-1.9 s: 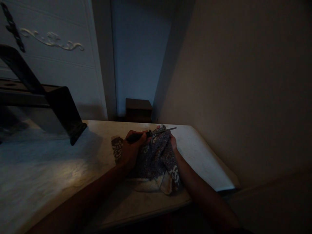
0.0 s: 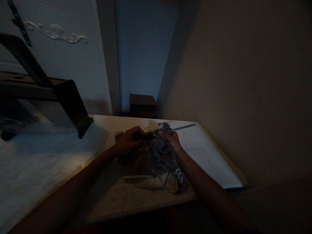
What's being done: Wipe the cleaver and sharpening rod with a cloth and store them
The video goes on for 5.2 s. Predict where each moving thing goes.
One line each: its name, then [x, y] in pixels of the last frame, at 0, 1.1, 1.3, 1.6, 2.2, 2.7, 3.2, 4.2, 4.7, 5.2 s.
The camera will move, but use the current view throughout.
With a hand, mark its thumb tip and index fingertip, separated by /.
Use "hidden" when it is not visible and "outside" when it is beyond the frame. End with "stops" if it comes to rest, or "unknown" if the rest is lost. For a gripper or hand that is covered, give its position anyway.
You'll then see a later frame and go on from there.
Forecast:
black-handled sharpening rod: [162, 131] [150, 127] [149, 125] [149, 125] [151, 125] [152, 122] [159, 119] [159, 126] [159, 127] hidden
dark patterned cloth: [155, 161] [159, 154] [161, 151] [161, 149] [165, 148] [164, 148] [160, 150] [161, 154] [159, 155] [161, 153]
left hand: [147, 143]/[146, 137] [131, 129]/[136, 125] [129, 128]/[133, 123] [128, 129]/[132, 124] [129, 128]/[131, 127] [132, 129]/[133, 127] [144, 132]/[143, 138] [156, 145]/[153, 142] [152, 139]/[152, 143] unknown
right hand: [159, 131]/[160, 127] [172, 124]/[171, 124] [175, 123]/[173, 124] [176, 123]/[174, 124] [184, 122]/[177, 123] [179, 122]/[175, 124] [162, 132]/[162, 129] [159, 133]/[161, 131] [159, 133]/[161, 128] [167, 130]/[167, 126]

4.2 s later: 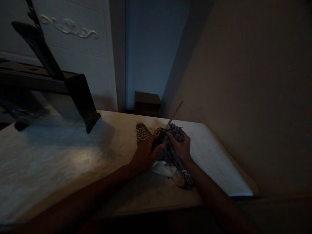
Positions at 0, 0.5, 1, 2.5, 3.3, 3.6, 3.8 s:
black-handled sharpening rod: [168, 125] [167, 127] hidden [177, 124] stops
dark patterned cloth: [168, 155] [166, 155] [167, 153] [167, 159] [165, 160] stops
left hand: [163, 145]/[160, 142] [159, 138]/[159, 143] unknown
right hand: [167, 133]/[169, 131] [167, 133]/[168, 128] [175, 130]/[174, 126] [167, 145]/[160, 136] [167, 145]/[163, 136] [166, 144]/[165, 132] [167, 144]/[161, 133]

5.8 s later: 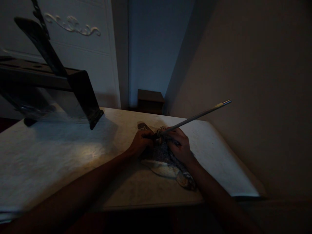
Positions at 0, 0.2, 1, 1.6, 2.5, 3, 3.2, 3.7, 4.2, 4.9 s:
black-handled sharpening rod: [184, 122] [178, 119] [164, 122] [168, 124] [167, 126] [163, 123] [163, 123] [164, 124] [167, 125] [164, 127]
left hand: [152, 144]/[154, 142] [154, 142]/[154, 139] [158, 135]/[157, 137] [161, 141]/[162, 134] [161, 137]/[162, 133] [156, 128]/[155, 133] [155, 128]/[155, 134] [157, 129]/[157, 135] [160, 131]/[161, 135] [155, 133]/[159, 134]
right hand: [168, 139]/[161, 134] [168, 138]/[163, 132] [168, 131]/[168, 129] [168, 131]/[171, 129] [173, 130]/[178, 131] [169, 132]/[172, 129] [170, 131]/[173, 126] [168, 130]/[171, 128] [169, 130]/[172, 131] [166, 131]/[169, 130]

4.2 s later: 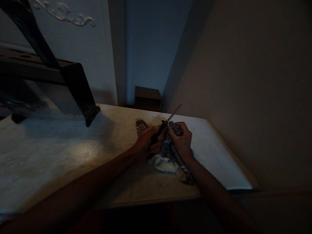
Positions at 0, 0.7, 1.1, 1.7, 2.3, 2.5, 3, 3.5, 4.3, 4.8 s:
black-handled sharpening rod: [167, 122] [164, 123] [155, 122] [160, 126] [161, 124] [160, 124] [159, 125] [162, 123] [165, 120] [169, 119]
left hand: [160, 127]/[160, 132] [154, 130]/[159, 131] [154, 132]/[152, 132] [162, 139]/[163, 141] [159, 137]/[162, 140] [158, 136]/[161, 139] [156, 136]/[157, 140] unknown
right hand: [168, 126]/[172, 128] [166, 128]/[168, 127] [163, 131]/[164, 127] [163, 130]/[164, 129] [164, 130]/[164, 129] [164, 129]/[165, 128] [165, 132]/[165, 130] [165, 134]/[165, 132] [164, 135]/[164, 136] [164, 134]/[164, 133]

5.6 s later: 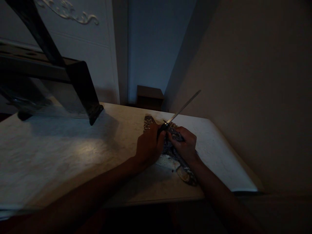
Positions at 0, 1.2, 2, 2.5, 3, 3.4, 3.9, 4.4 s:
black-handled sharpening rod: [174, 117] [171, 113] [150, 102] [161, 102] [156, 104] [164, 106] [177, 112] [185, 111]
dark patterned cloth: [170, 151] [169, 149] [168, 151] [168, 154] [168, 158] stops
left hand: [162, 132]/[162, 129] [161, 130]/[161, 123] [161, 122]/[159, 116] [166, 130]/[166, 124] [163, 135]/[161, 130] [162, 121]/[157, 121] [166, 131]/[166, 136] [169, 138]/[170, 136]
right hand: [169, 133]/[170, 134] [170, 131]/[171, 129] [182, 124]/[174, 122] [173, 130]/[166, 125] [162, 144]/[161, 134] [162, 134]/[163, 129] [172, 123]/[172, 133] [173, 123]/[175, 136]

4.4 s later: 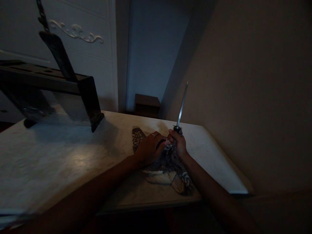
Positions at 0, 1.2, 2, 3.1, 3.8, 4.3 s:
black-handled sharpening rod: [179, 118] [176, 121] [175, 122] [167, 133] [158, 126] [147, 123]
dark patterned cloth: [165, 162] [162, 164] [165, 165] [163, 158] [161, 156] [159, 156]
left hand: [166, 142]/[167, 141] [159, 142]/[159, 139] [163, 148]/[161, 137] [156, 136]/[153, 142] [136, 119]/[140, 124] [121, 112]/[130, 116]
right hand: [169, 129]/[172, 141] [171, 129]/[168, 131] [165, 138]/[162, 134] [179, 124]/[166, 129] [178, 126]/[171, 127] [178, 126]/[172, 128]

